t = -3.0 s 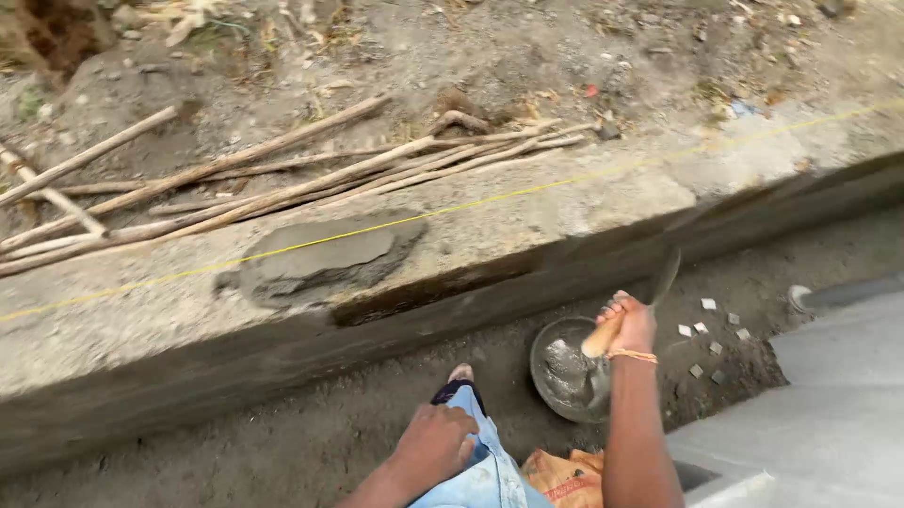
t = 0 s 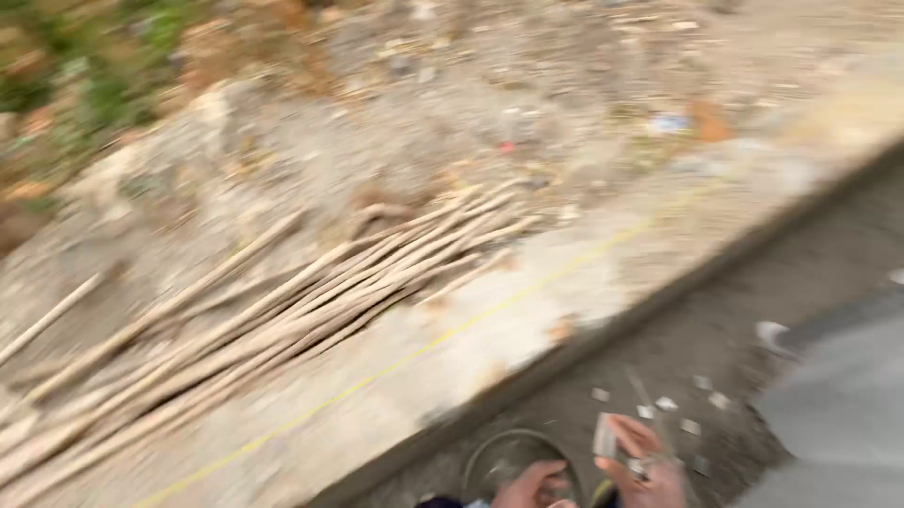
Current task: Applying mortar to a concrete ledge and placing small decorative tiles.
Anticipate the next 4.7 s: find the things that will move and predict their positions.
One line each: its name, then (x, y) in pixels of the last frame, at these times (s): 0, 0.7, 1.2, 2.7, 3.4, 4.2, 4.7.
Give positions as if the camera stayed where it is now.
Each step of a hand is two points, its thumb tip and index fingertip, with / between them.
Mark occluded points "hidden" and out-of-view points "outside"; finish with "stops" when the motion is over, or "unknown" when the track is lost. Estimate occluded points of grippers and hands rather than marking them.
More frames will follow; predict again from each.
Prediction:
steel trowel with wooden handle: (653, 430) (438, 465) outside outside outside outside outside
small white square tile: (605, 437) outside outside outside outside outside outside
left hand: (550, 498)/(538, 467) outside outside outside outside outside outside
right hand: (598, 465)/(607, 431) outside outside outside outside outside outside

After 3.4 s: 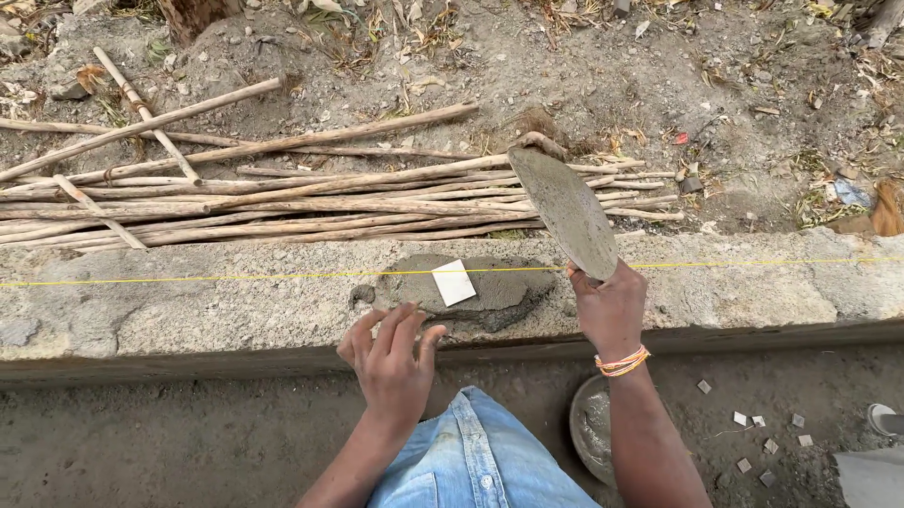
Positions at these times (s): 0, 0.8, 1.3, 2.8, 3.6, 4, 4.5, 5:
steel trowel with wooden handle: (571, 226) (617, 254) (600, 262) (585, 283) (784, 482) outside (646, 444) (645, 449)
round mortar pan: (616, 429) (616, 429) (616, 429) (616, 429) (616, 429) (616, 429) (616, 429) (637, 427)
left hand: (447, 328)/(419, 304) (455, 307)/(457, 248) (451, 305)/(455, 247) (450, 308)/(454, 280) (550, 452)/(570, 439) (670, 447)/(674, 442) (582, 411)/(558, 404) (588, 398)/(566, 401)
right hand: (570, 267)/(576, 253) (572, 297)/(579, 296) (554, 307)/(562, 304) (545, 333)/(553, 330) (740, 473)/(724, 470) outside (654, 469)/(652, 473) (657, 476)/(652, 483)

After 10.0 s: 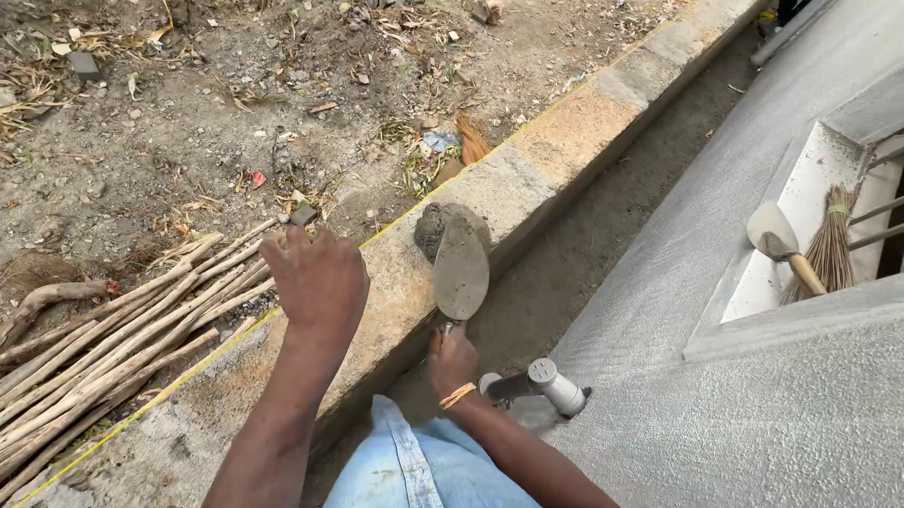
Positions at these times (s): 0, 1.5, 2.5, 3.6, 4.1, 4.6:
steel trowel with wooden handle: (459, 275) (480, 226) (519, 383) outside outside outside
small white square tile: (373, 505) (373, 505) (373, 505) (373, 505) (373, 505) outside
yellow guide string: (360, 247) (365, 240) (414, 241) stops
left hand: (338, 252)/(335, 257) (334, 259)/(343, 269) (397, 474)/(391, 464) (373, 507)/(380, 492) (371, 507)/(371, 490) outside
right hand: (436, 328)/(448, 327) (524, 240)/(514, 221) (485, 419)/(481, 419) outside outside outside

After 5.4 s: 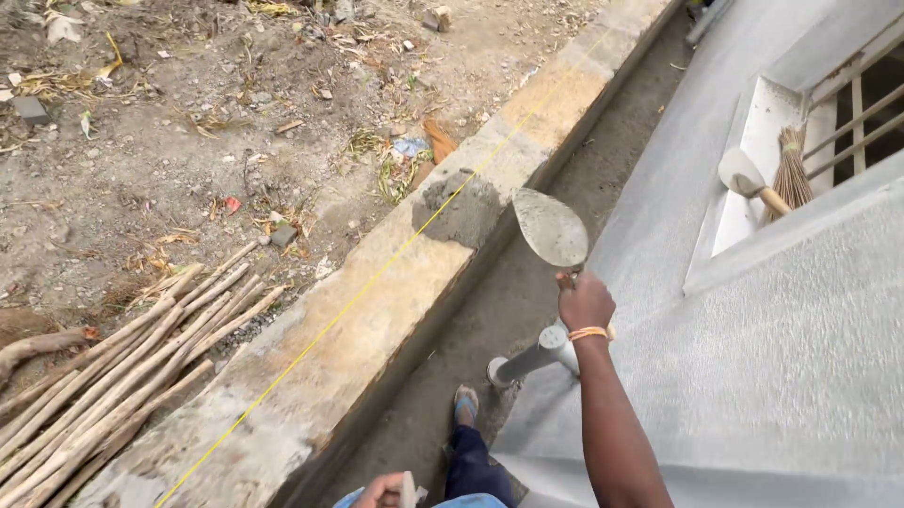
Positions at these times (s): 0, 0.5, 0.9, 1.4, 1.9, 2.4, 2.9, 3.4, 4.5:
steel trowel with wooden handle: (557, 240) (538, 208) (519, 207) (503, 216) (526, 173) (521, 203) (591, 103) (556, 170) (516, 194)
small white square tile: (407, 490) (422, 321) (415, 277) (426, 277) (433, 269) (448, 275) (492, 244) (448, 257) (440, 252)
left hand: (404, 497)/(411, 472) (428, 331)/(407, 305) (429, 285)/(404, 263) (444, 289)/(412, 265) (452, 276)/(418, 261) (465, 283)/(430, 265) (506, 262)/(474, 238) (470, 264)/(436, 256) (459, 267)/(429, 244)
right hand: (561, 272)/(576, 281) (555, 222)/(555, 207) (542, 223)/(544, 209) (543, 211)/(537, 200) (554, 183)/(555, 171) (553, 199)/(547, 186) (551, 145)/(553, 144) (569, 154)/(559, 137) (573, 185)/(544, 173)

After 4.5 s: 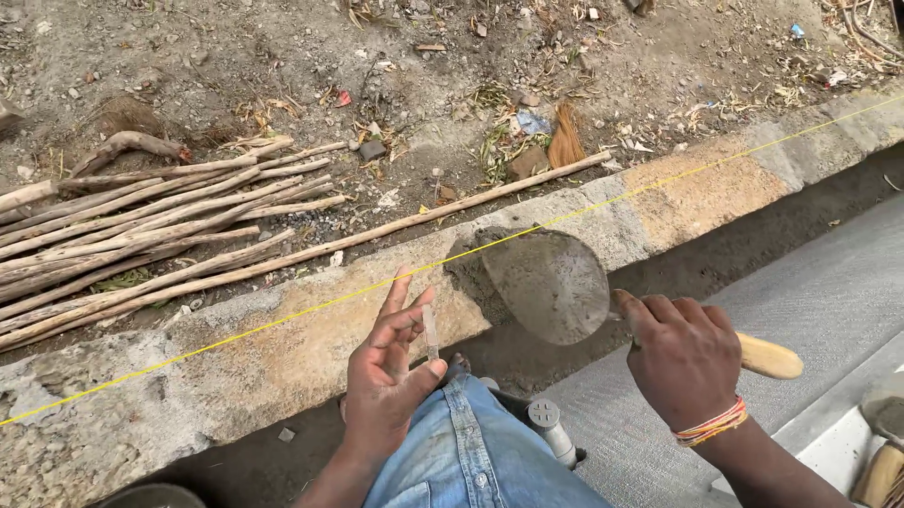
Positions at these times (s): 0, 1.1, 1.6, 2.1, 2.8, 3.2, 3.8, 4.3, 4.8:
steel trowel with wooden handle: (572, 296) (589, 210) (590, 194) (589, 199) (579, 200) (567, 203) (605, 200) (704, 198) (755, 201)
small white square tile: (431, 333) (474, 328) (531, 272) (540, 267) (530, 262) stops
left hand: (441, 365)/(427, 312) (494, 350)/(462, 312) (547, 288)/(522, 275) (555, 296)/(529, 252) (534, 284)/(522, 235) (533, 281)/(517, 244) (531, 275)/(533, 203) (535, 276)/(533, 198) (535, 278)/(533, 210)
right hand: (646, 331)/(620, 294) (614, 221)/(612, 206) (625, 200)/(632, 185) (615, 206)/(623, 191) (610, 208)/(617, 192) (604, 210)/(605, 196) (621, 221)/(623, 198) (659, 238)/(669, 225) (687, 243)/(693, 238)

